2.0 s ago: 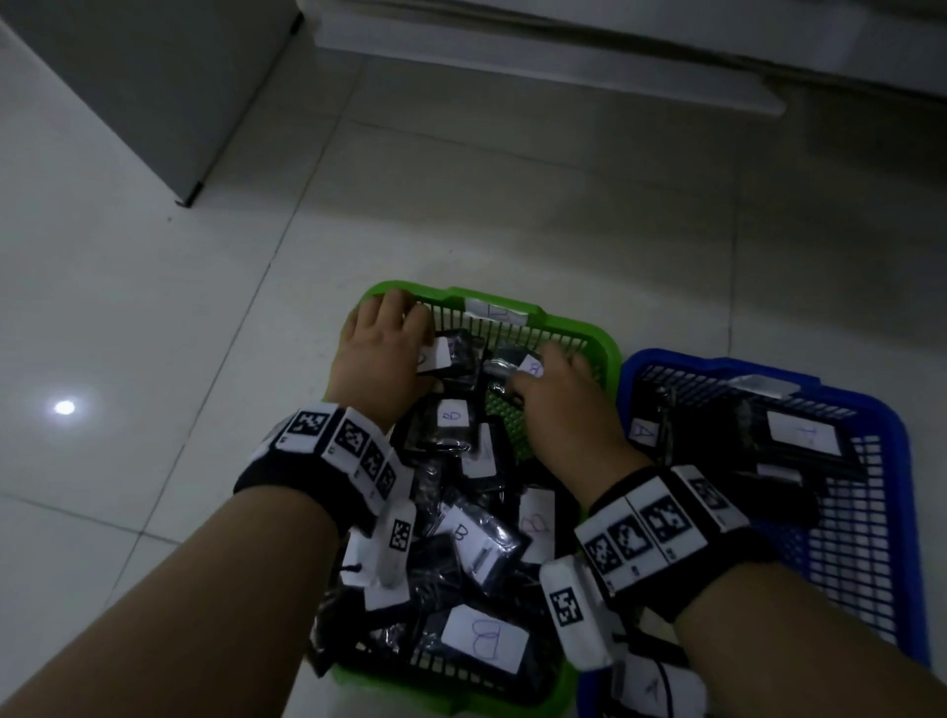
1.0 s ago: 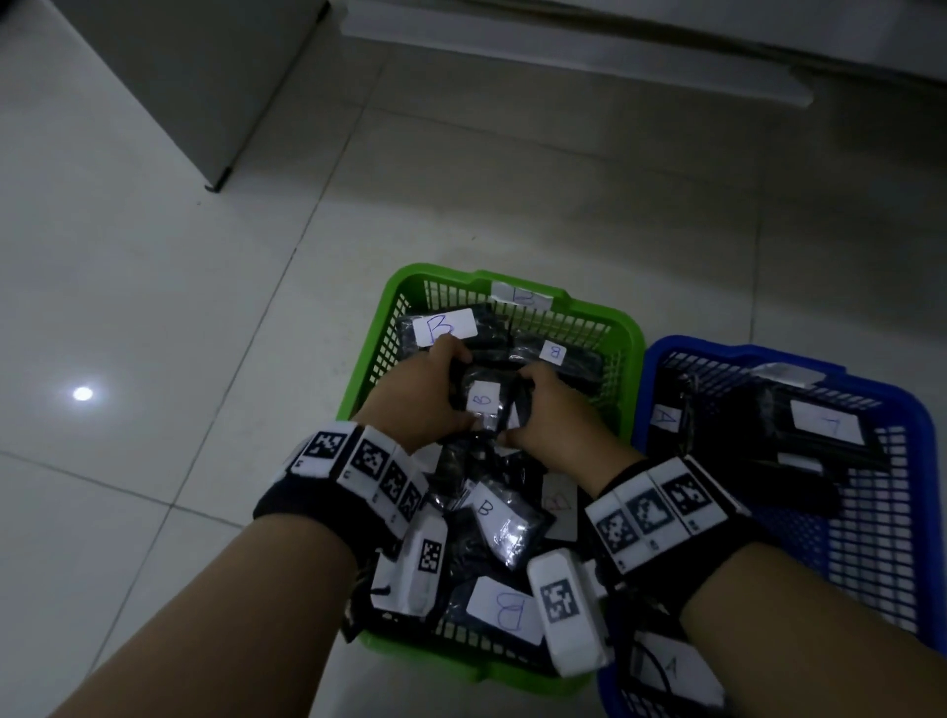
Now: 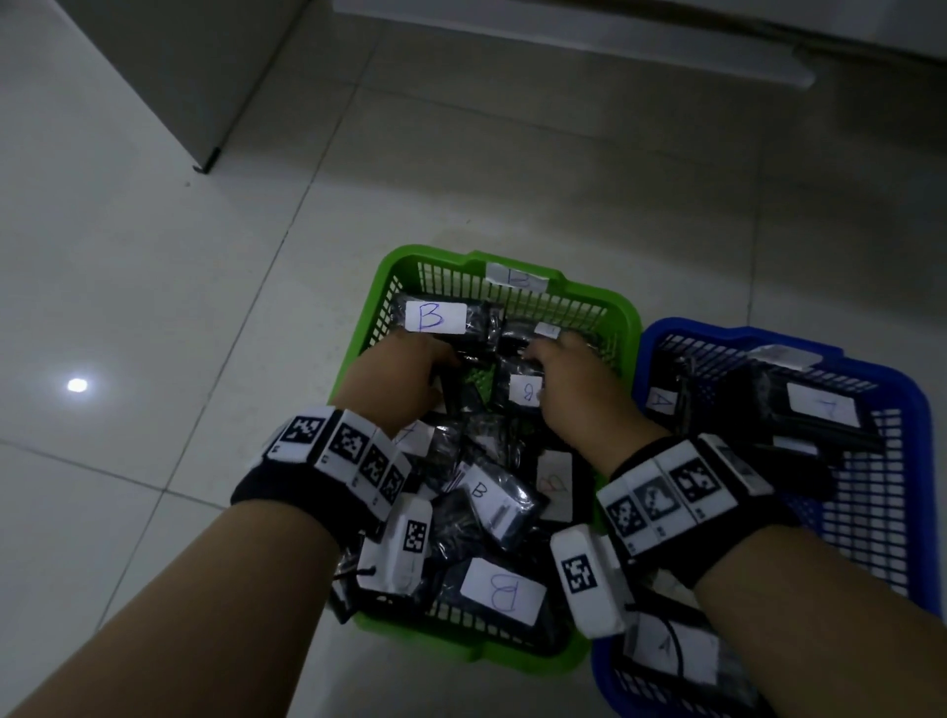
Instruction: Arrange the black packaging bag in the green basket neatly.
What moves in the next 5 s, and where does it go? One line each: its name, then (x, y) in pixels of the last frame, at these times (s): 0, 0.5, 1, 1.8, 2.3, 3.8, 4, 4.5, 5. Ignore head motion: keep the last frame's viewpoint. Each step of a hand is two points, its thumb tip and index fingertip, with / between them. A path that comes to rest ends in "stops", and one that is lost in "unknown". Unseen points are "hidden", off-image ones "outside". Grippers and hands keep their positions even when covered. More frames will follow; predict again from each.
black bag with barcode B label: (494, 500) (494, 500) (490, 498) (481, 453) (520, 409) (501, 414) (519, 416) stops
black bag with red-lettered label: (556, 484) (556, 484) (556, 484) (556, 484) (556, 484) (556, 484) (519, 470) (500, 470) (491, 476)
flat black bag with B label: hidden hidden hidden (456, 489) (455, 493) (544, 350) stops
black bag with small B label: hidden hidden hidden hidden hidden (420, 544) (419, 545) (451, 453) (443, 443)
left hand: (431, 390)/(462, 364) (479, 440)/(463, 435) (442, 486)/(443, 444) (426, 375)/(452, 350) (422, 464)/(463, 370) (421, 455)/(449, 418) (425, 561)/(425, 515) (419, 471)/(419, 449) (421, 444)/(438, 440)
right hand: (550, 391)/(528, 351) (568, 418)/(542, 390) (482, 528)/(504, 480) (489, 461)/(483, 443) (461, 524)/(471, 465) (524, 408)/(516, 392) (493, 492)/(526, 425) (520, 448)/(500, 405) (535, 528)/(531, 468)

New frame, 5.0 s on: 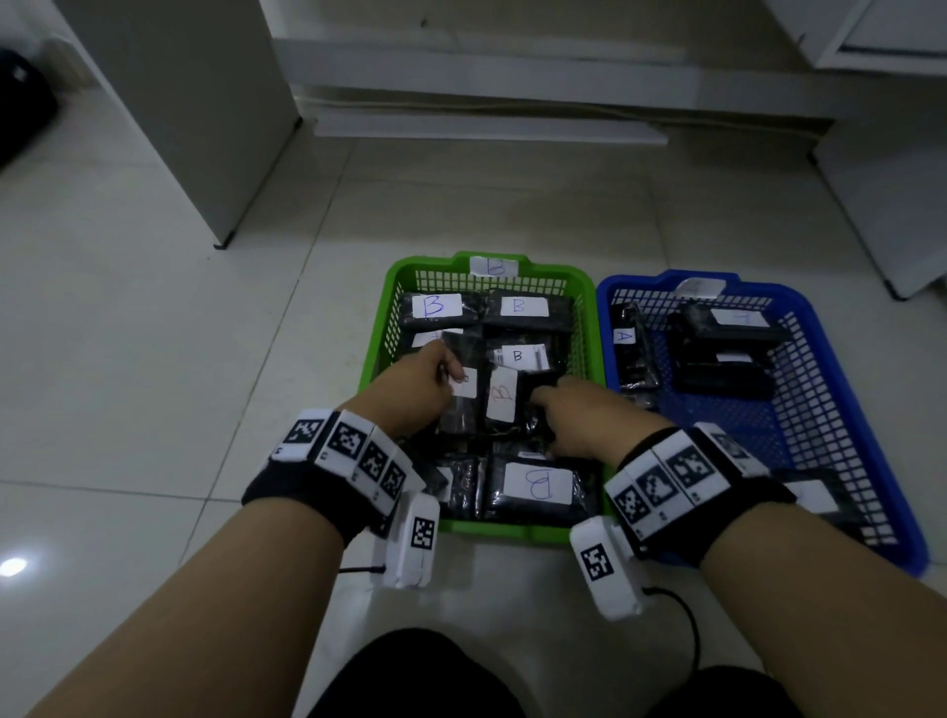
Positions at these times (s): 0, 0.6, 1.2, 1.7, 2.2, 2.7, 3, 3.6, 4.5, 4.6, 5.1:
black bag with red-lettered label: (506, 397) (520, 394) (537, 390) (537, 390) (537, 390) (537, 403) (541, 402) (548, 399) hidden hidden hidden
flat black bag with B label: (527, 309) (527, 309) (539, 277) (529, 306) (521, 296) stops
black bag with small B label: (462, 388) (499, 388) (487, 360) (486, 347) (456, 321) (458, 339) (440, 335) stops
flat black bag with B label: hidden hidden hidden hidden hidden hidden hidden hidden (421, 406) (437, 399) (475, 431)
left hand: (446, 380)/(459, 374) (496, 413)/(496, 390) (484, 381)/(480, 362) (478, 360)/(483, 345) (447, 345)/(436, 322) (436, 371)/(446, 338) (461, 406)/(468, 396) (446, 491)/(431, 428) (400, 381)/(410, 376) (409, 376)/(422, 368) (421, 434)/(408, 392)
right hand: (551, 444)/(536, 404) (579, 356)/(563, 325) (572, 291)/(554, 262) (576, 311)/(559, 292) (523, 352)/(512, 355) (528, 430)/(514, 391) (537, 407)/(511, 388) (528, 514)/(516, 464) (476, 417)/(471, 402) (484, 386)/(476, 383) (558, 382)/(555, 353)

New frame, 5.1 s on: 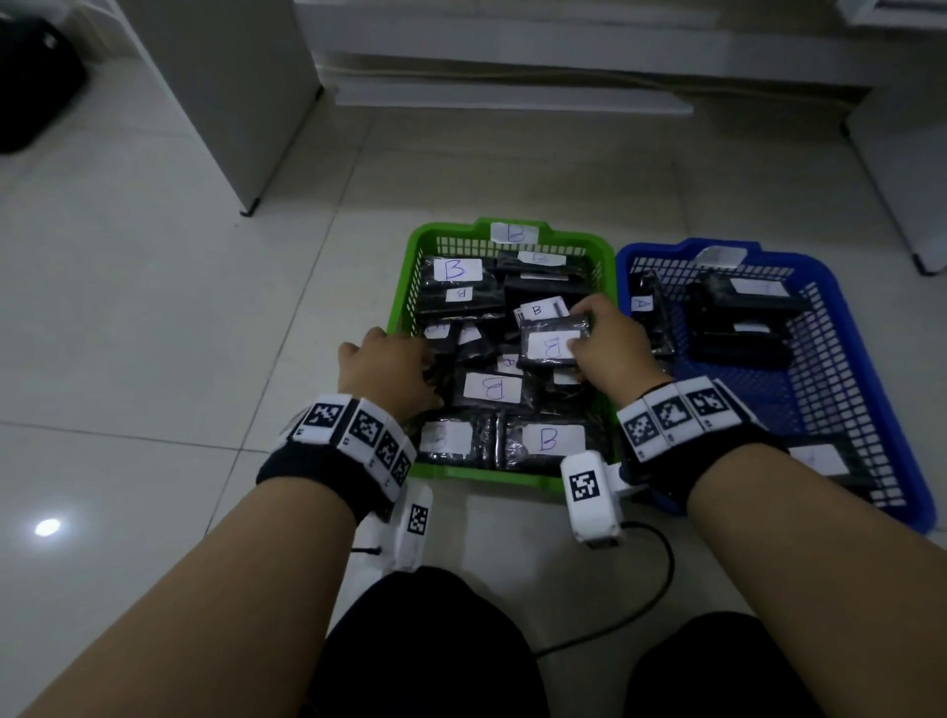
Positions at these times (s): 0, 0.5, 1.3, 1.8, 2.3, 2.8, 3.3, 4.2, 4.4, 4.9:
flat black bag with B label: (493, 389) (493, 389) (436, 362) (472, 356) (469, 398) (454, 364) (454, 382) (454, 383) (458, 382) (464, 389)
glossy black bag with B label: (553, 345) (536, 363) (532, 378) (532, 378) (532, 378) (532, 378) (515, 365) (497, 352) (518, 357) (537, 362)
olive-black bag with B label: hidden hidden hidden (473, 398) (517, 427) (545, 447) stops
left hand: (442, 391)/(430, 352) (444, 403)/(437, 363) (423, 386)/(420, 349) (425, 391)/(436, 367) (421, 412)/(425, 397) (437, 395)/(418, 357) (431, 396)/(443, 353) (447, 390)/(448, 350) (453, 385)/(459, 350) (476, 360)/(489, 344)
right hand: (575, 345)/(574, 317) (544, 368)/(535, 346) (457, 357)/(461, 355) (508, 364)/(515, 335) (544, 414)/(533, 390) (530, 377)/(521, 369) (493, 372)/(491, 369) (506, 398)/(506, 378) (537, 406)/(539, 371) (543, 397)/(536, 350)

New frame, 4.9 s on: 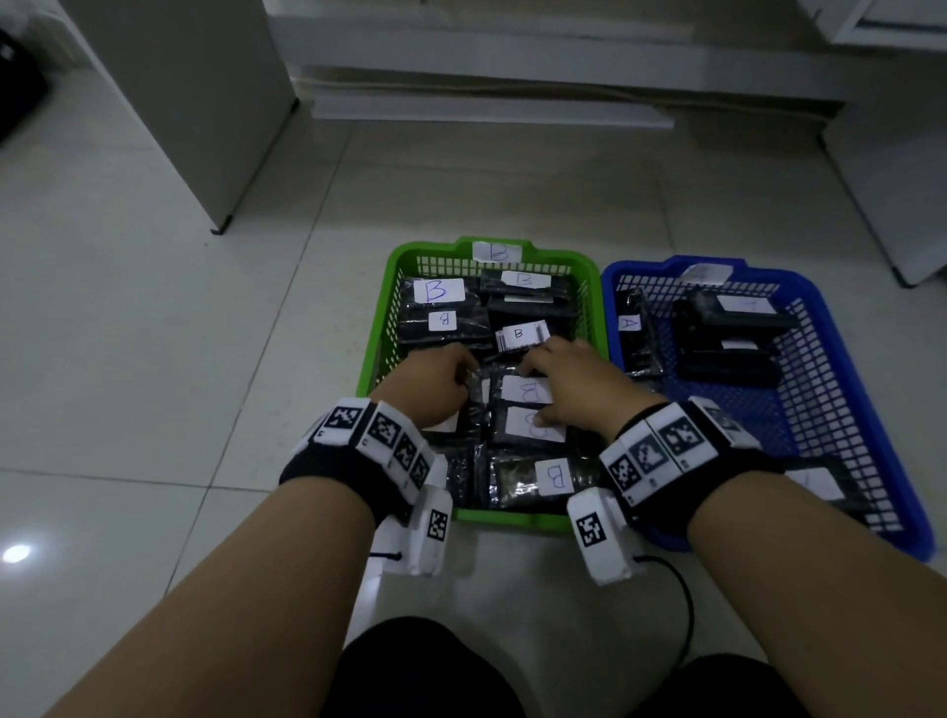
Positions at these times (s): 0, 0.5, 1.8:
black bag with barcode B label: (522, 336) (529, 340) (556, 344)
left hand: (460, 387)/(473, 369) (489, 374)/(490, 346) (429, 462)/(409, 430)
right hand: (530, 425)/(522, 373) (549, 364)/(544, 357) (630, 478)/(624, 420)

